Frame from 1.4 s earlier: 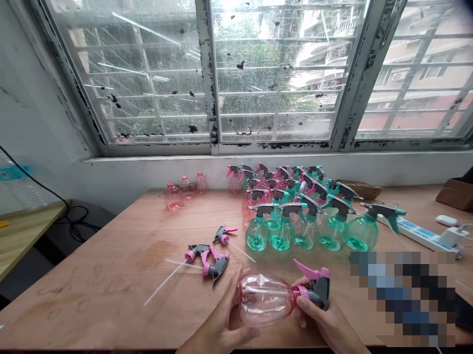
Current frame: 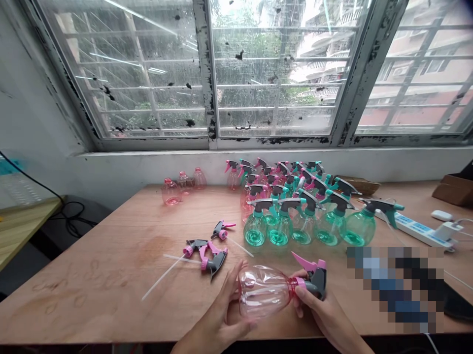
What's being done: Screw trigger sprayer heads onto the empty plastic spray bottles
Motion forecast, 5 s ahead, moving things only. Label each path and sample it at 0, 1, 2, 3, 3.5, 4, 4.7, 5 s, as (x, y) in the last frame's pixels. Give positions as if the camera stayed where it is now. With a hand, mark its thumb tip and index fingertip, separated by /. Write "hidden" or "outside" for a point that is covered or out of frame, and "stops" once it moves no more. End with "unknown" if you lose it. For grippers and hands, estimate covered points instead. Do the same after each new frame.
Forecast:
clear pink plastic bottle: (264, 291) (264, 293) (263, 291) (261, 290) (261, 291) (262, 291) (285, 259) (269, 278)
pink and grey trigger sprayer head: (316, 278) (318, 282) (317, 282) (315, 280) (315, 279) (315, 279) (332, 274) (323, 278)
left hand: (255, 325)/(241, 261) (254, 322)/(234, 259) (257, 322)/(240, 262) (257, 320)/(237, 258) (257, 318)/(238, 258) (256, 320)/(238, 260) (289, 296)/(269, 227) (264, 304)/(246, 253)
right hand: (296, 285)/(294, 280) (298, 289)/(294, 283) (297, 288)/(295, 283) (296, 287)/(293, 281) (296, 287)/(293, 281) (296, 287)/(293, 283) (311, 275)/(308, 277) (301, 281)/(298, 273)

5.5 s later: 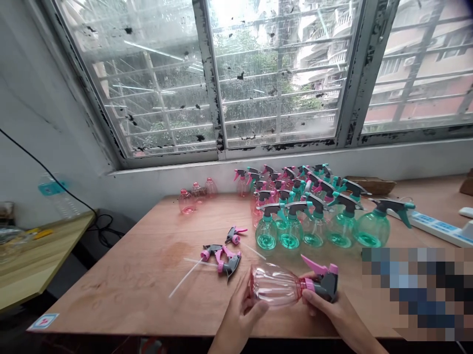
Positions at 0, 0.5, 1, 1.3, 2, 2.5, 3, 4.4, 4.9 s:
left hand: (266, 301)/(255, 266) (266, 296)/(252, 259) (251, 292)/(248, 261) (265, 313)/(257, 266) (274, 319)/(252, 261) stops

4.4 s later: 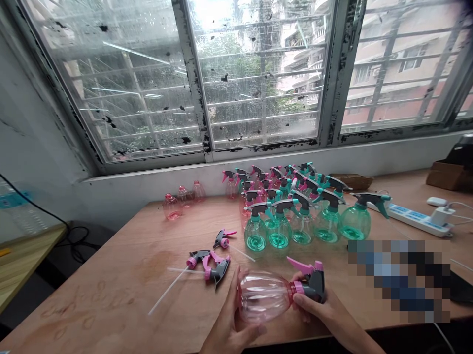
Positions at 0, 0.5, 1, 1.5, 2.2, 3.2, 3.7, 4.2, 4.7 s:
clear pink plastic bottle: (264, 296) (264, 296) (264, 296) (265, 297) (268, 295) (271, 304) (264, 289) stops
left hand: (262, 328)/(239, 267) (260, 326)/(240, 268) (260, 322)/(243, 267) (261, 325)/(242, 267) (255, 320)/(244, 271) (258, 337)/(253, 280) (245, 301)/(243, 269) (246, 310)/(240, 269) (257, 319)/(237, 266)
right hand: (294, 293)/(293, 285) (293, 295)/(292, 286) (293, 294)/(293, 285) (293, 295)/(292, 286) (299, 286)/(297, 285) (299, 285)/(300, 286) (298, 294)/(291, 281) (298, 291)/(295, 285) (297, 288)/(292, 284)

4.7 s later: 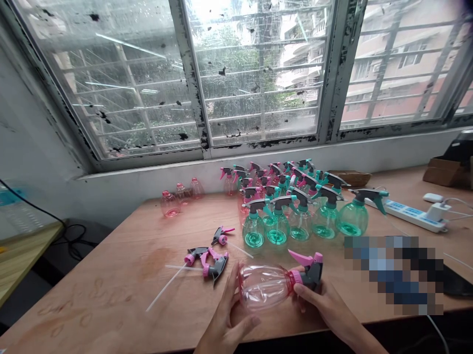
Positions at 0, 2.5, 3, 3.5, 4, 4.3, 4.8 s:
clear pink plastic bottle: (264, 287) (227, 194) stops
pink and grey trigger sprayer head: (310, 271) (224, 177) stops
left hand: (254, 315)/(235, 263) (231, 194)/(228, 192) (231, 193)/(227, 191) (227, 196)/(224, 192) (175, 193)/(170, 186) (178, 199)/(173, 193) (181, 206)/(171, 190)
right hand: (295, 284)/(289, 280) (296, 274)/(300, 290) (301, 269)/(298, 290) (300, 269)/(298, 289) (294, 273)/(294, 291) (270, 278)/(278, 297) (213, 241)/(210, 233)

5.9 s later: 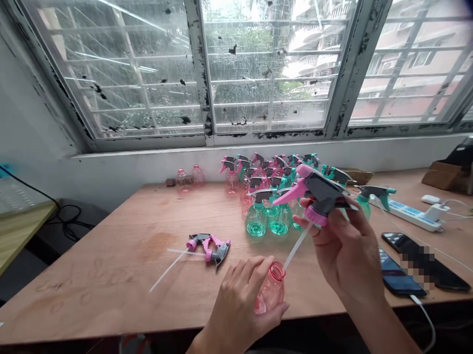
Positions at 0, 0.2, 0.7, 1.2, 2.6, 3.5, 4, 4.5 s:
clear pink plastic bottle: (270, 291) (271, 292) (272, 281) (256, 273) (264, 277) stops
pink and grey trigger sprayer head: (318, 193) (299, 212) (311, 246) (301, 259) (313, 266) (315, 273) stops
left hand: (280, 306)/(277, 264) (285, 309)/(280, 261) (274, 325)/(262, 257) (253, 298)/(239, 250) (251, 301)/(242, 252) (257, 309)/(238, 247) (254, 313)/(236, 245) (252, 310)/(238, 247)
right hand: (331, 207)/(337, 198) (312, 225)/(314, 215) (312, 259)/(312, 241) (294, 269)/(286, 248) (294, 278)/(294, 271) (294, 287)/(292, 277) (293, 285)/(292, 276) (294, 283)/(293, 273)

